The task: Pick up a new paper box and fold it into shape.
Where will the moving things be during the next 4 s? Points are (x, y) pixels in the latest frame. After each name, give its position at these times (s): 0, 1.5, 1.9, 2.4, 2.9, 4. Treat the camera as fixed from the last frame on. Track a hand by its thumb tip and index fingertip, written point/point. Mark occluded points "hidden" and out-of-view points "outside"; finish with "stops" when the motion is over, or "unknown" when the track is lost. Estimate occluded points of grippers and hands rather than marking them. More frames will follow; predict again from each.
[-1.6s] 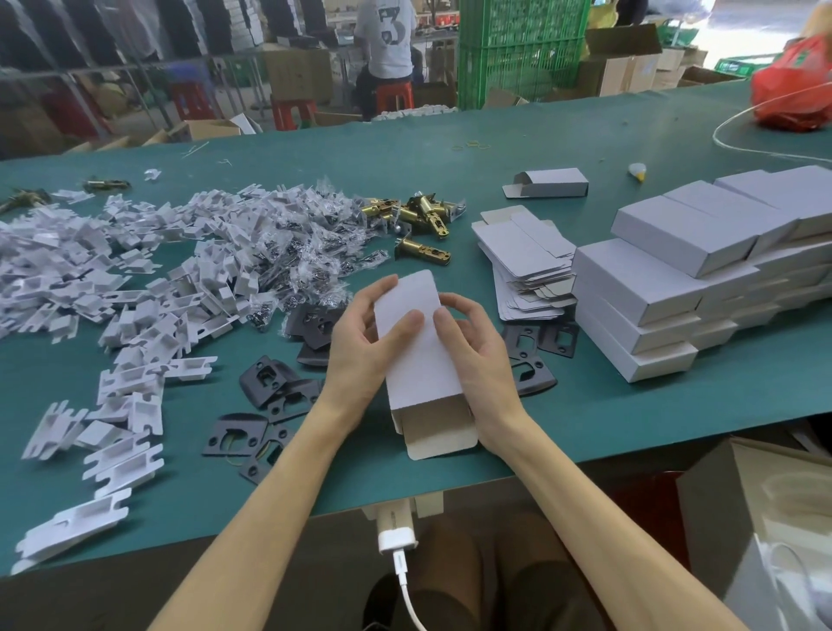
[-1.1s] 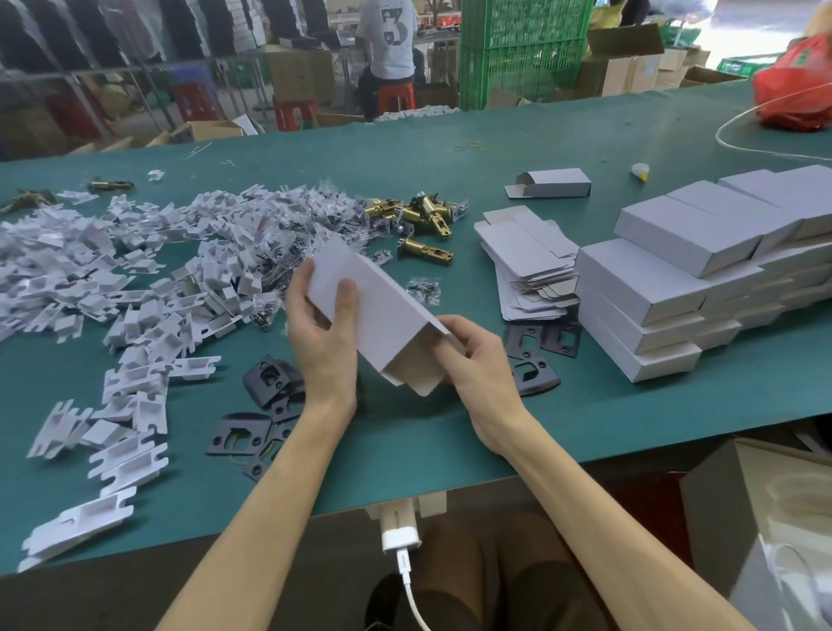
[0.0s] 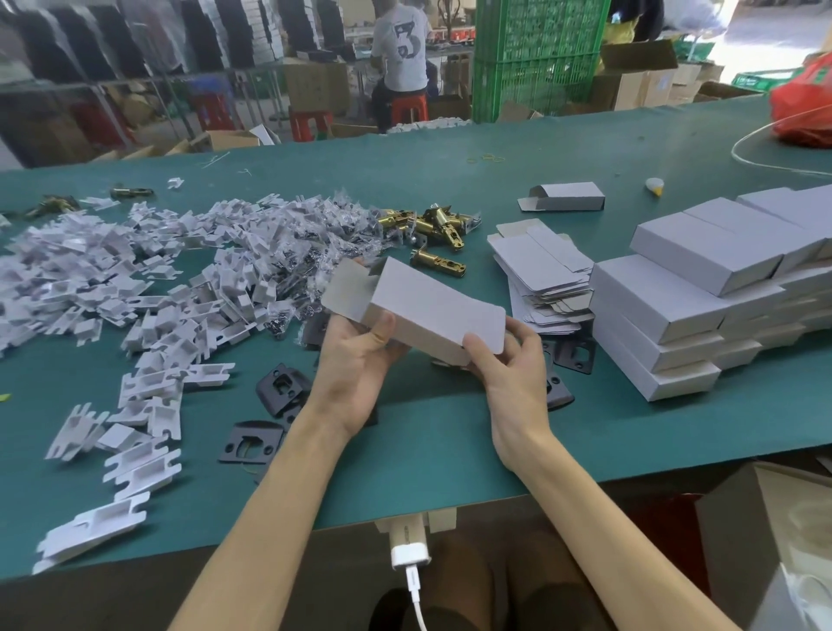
white paper box: (429, 314) (427, 321) (440, 327) (439, 327) (439, 328) (443, 335)
left hand: (397, 311)/(392, 281) (354, 286)/(371, 254) (373, 289)/(387, 265) (373, 296)/(389, 283) (371, 297)/(378, 273) (368, 296)/(383, 279)
right hand: (467, 336)/(499, 318) (454, 352)/(470, 320) (469, 337)/(484, 322) (469, 336)/(480, 323) (472, 334)/(478, 324) (470, 338)/(474, 328)

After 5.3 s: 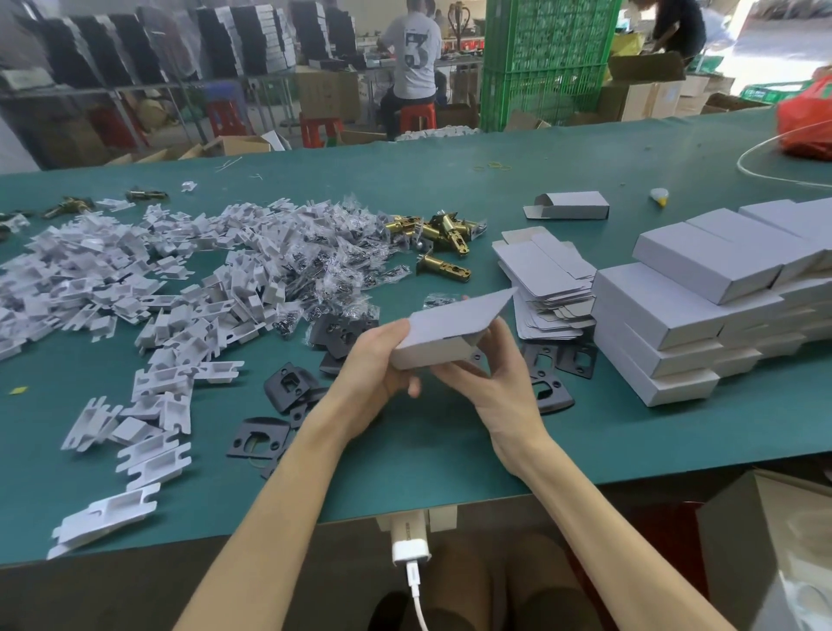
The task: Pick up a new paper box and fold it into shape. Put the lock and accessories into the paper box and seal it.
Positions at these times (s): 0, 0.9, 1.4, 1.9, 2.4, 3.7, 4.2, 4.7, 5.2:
white paper box: (445, 332) (425, 320) (341, 267) (364, 275) (408, 301) (399, 294) (335, 269) (398, 288) (419, 320)
brass door latch: (443, 268) (443, 268) (443, 268) (443, 268) (443, 268) (443, 268) (443, 268) (459, 268) (476, 267)
black strike plate: hidden hidden (453, 355) (453, 355) (448, 366) (450, 372) stops
left hand: (410, 322)/(436, 331) (421, 311)/(429, 310) (344, 266)/(352, 268) (369, 278)/(374, 275) (413, 323)/(419, 304) (404, 304)/(401, 293) (333, 272)/(338, 265) (397, 295)/(400, 281) (428, 325)/(431, 304)
right hand: (433, 358)/(457, 312) (439, 349)/(455, 310) (437, 359)/(440, 339) (442, 360)/(450, 331) (444, 366)/(454, 344) (441, 314)/(451, 296) (451, 285)/(466, 262) (445, 285)/(458, 272) (480, 248)/(480, 228)

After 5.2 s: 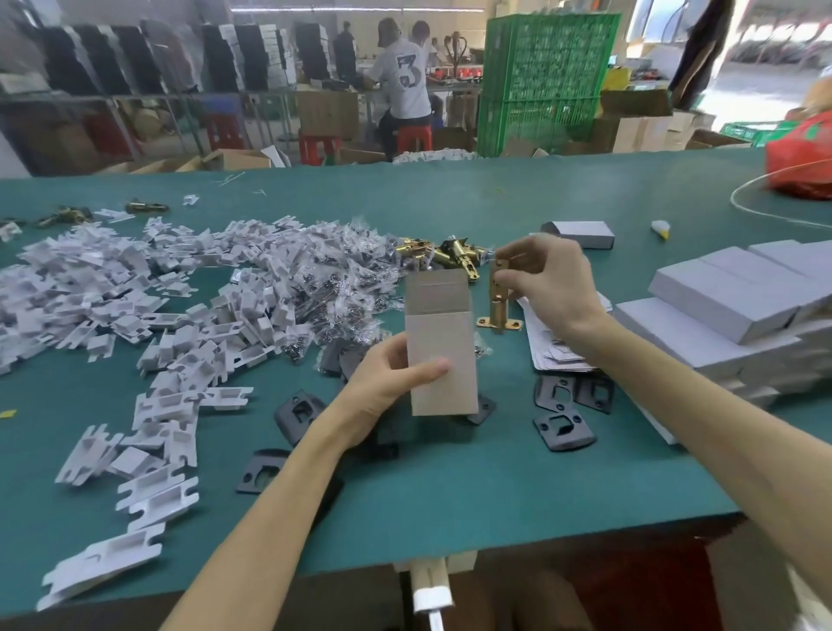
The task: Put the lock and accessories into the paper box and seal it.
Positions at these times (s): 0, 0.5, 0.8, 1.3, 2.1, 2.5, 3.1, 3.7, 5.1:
white paper box: (441, 351) (457, 378) (463, 393) (466, 401) (470, 394) (471, 408) (471, 396) (458, 369) (463, 377)
brass door latch: (499, 299) (472, 259) (460, 284) (450, 339) hidden hidden hidden hidden hidden
small clear bag of screws: hidden hidden hidden hidden hidden hidden hidden (503, 363) (497, 256)
left hand: (451, 358)/(452, 335) (461, 396)/(472, 368) (464, 407)/(478, 376) (466, 417)/(480, 386) (468, 415)/(484, 388) (461, 435)/(482, 406) (464, 414)/(483, 385) (460, 382)/(471, 364) (463, 388)/(476, 366)
right hand: (500, 279)/(501, 259) (475, 238)/(482, 207) (459, 258)/(462, 233) (448, 324)/(438, 295) (481, 253)/(472, 240) (461, 336)/(459, 303) (481, 349)/(493, 356) (493, 332)/(493, 327) (512, 248)/(525, 211)

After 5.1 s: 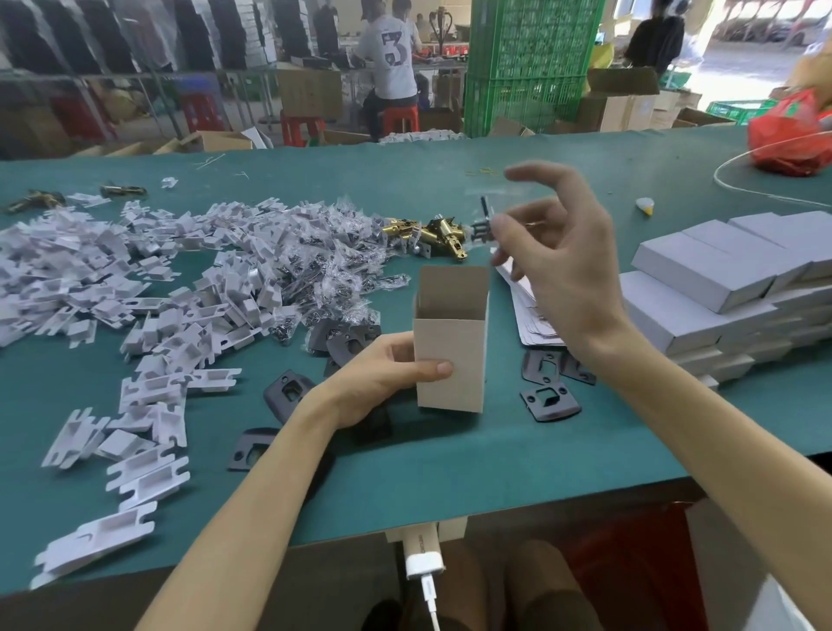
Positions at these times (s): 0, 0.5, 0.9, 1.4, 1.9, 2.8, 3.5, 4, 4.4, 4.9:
white paper box: (451, 351) (432, 339) (438, 349) (448, 357) (450, 358) (446, 341) (447, 340) (446, 346) (447, 345) (442, 341)
small clear bag of screws: (482, 226) (436, 271) hidden hidden hidden hidden hidden hidden hidden hidden
white plastic insert: hidden hidden hidden hidden hidden hidden hidden (328, 265) (457, 280) hidden
left hand: (451, 362)/(464, 341) (435, 348)/(449, 334) (443, 358)/(457, 341) (446, 364)/(462, 348) (452, 368)/(468, 351) (445, 353)/(456, 337) (438, 353)/(449, 338) (441, 360)/(450, 342) (450, 355)/(464, 339) (446, 353)/(460, 338)
right hand: (497, 218)/(510, 180) (449, 260)/(435, 247) (447, 279)/(430, 292) (425, 313)/(460, 324) (434, 334)/(458, 329) (494, 298)/(492, 283) (238, 391)/(219, 382) (311, 250)/(328, 232) (451, 277)/(452, 260) (466, 251)/(457, 257)

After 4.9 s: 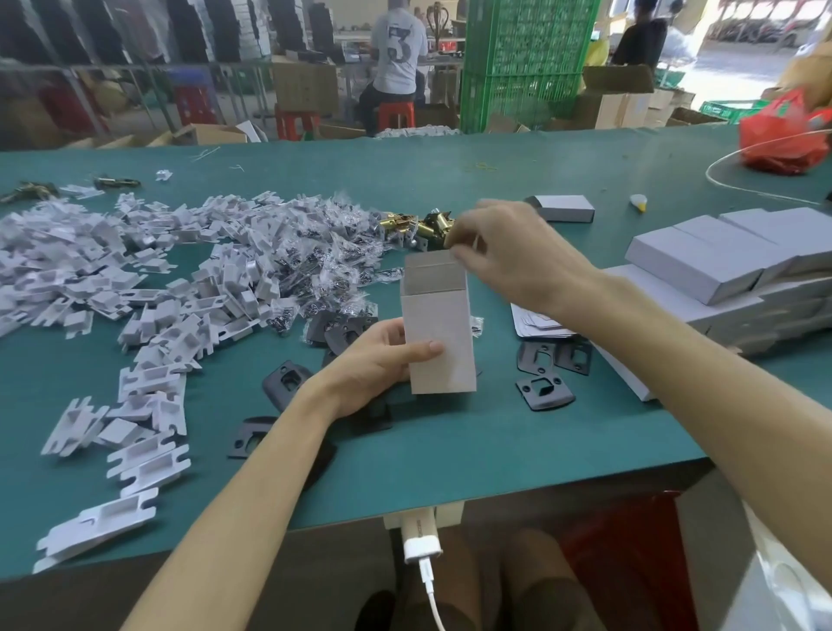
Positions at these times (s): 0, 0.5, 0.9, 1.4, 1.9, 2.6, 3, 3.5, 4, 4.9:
white paper box: (438, 332) (423, 329) (424, 329) (437, 340) (452, 347) (452, 356) (451, 363) (446, 366) (452, 363) (452, 357)
black strike plate: hidden (475, 366) (476, 371) (492, 294) (452, 276) hidden hidden hidden hidden hidden
left hand: (442, 343)/(456, 329) (431, 334)/(443, 317) (431, 339)/(440, 316) (439, 352)/(453, 323) (447, 365)/(463, 334) (449, 375)/(467, 342) (446, 382)/(465, 352) (445, 388)/(462, 359) (439, 390)/(454, 361) (445, 380)/(462, 349)
right hand: (462, 243)/(453, 249) (448, 388)/(451, 353) (469, 378)/(475, 361) (510, 295)/(498, 291) (474, 264)/(460, 258) (466, 298)/(456, 313) (425, 343)/(473, 351) (425, 387)/(457, 355) (475, 237)/(466, 245) (491, 306)/(484, 315)

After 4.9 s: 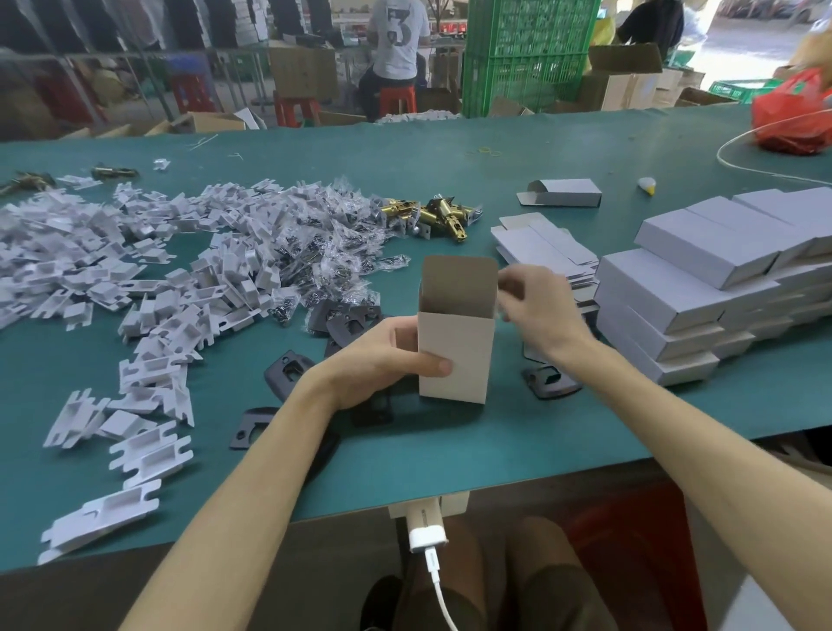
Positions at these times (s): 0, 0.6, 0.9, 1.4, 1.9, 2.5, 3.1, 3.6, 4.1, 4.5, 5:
white paper box: (456, 345) (458, 335) (459, 334) (457, 322) (440, 346) (420, 329) (435, 321) (444, 322) (440, 320) (444, 319) (440, 325)
left hand: (449, 368)/(467, 337) (454, 356)/(470, 325) (453, 355)/(468, 326) (449, 336)/(434, 260) (435, 309)/(442, 293) (411, 296)/(413, 274) (393, 275)/(405, 271) (409, 289)/(419, 281) (402, 285)/(416, 278) (401, 283)/(421, 279) (404, 284)/(415, 276)
right hand: (496, 292)/(490, 302) (463, 273)/(461, 264) (486, 280)/(468, 298) (471, 316)/(485, 269) (462, 305)/(462, 298) (429, 326)/(457, 293) (456, 314)/(467, 305) (472, 305)/(471, 305) (478, 303)/(472, 303) (481, 301)/(473, 303) (477, 305)/(465, 309)

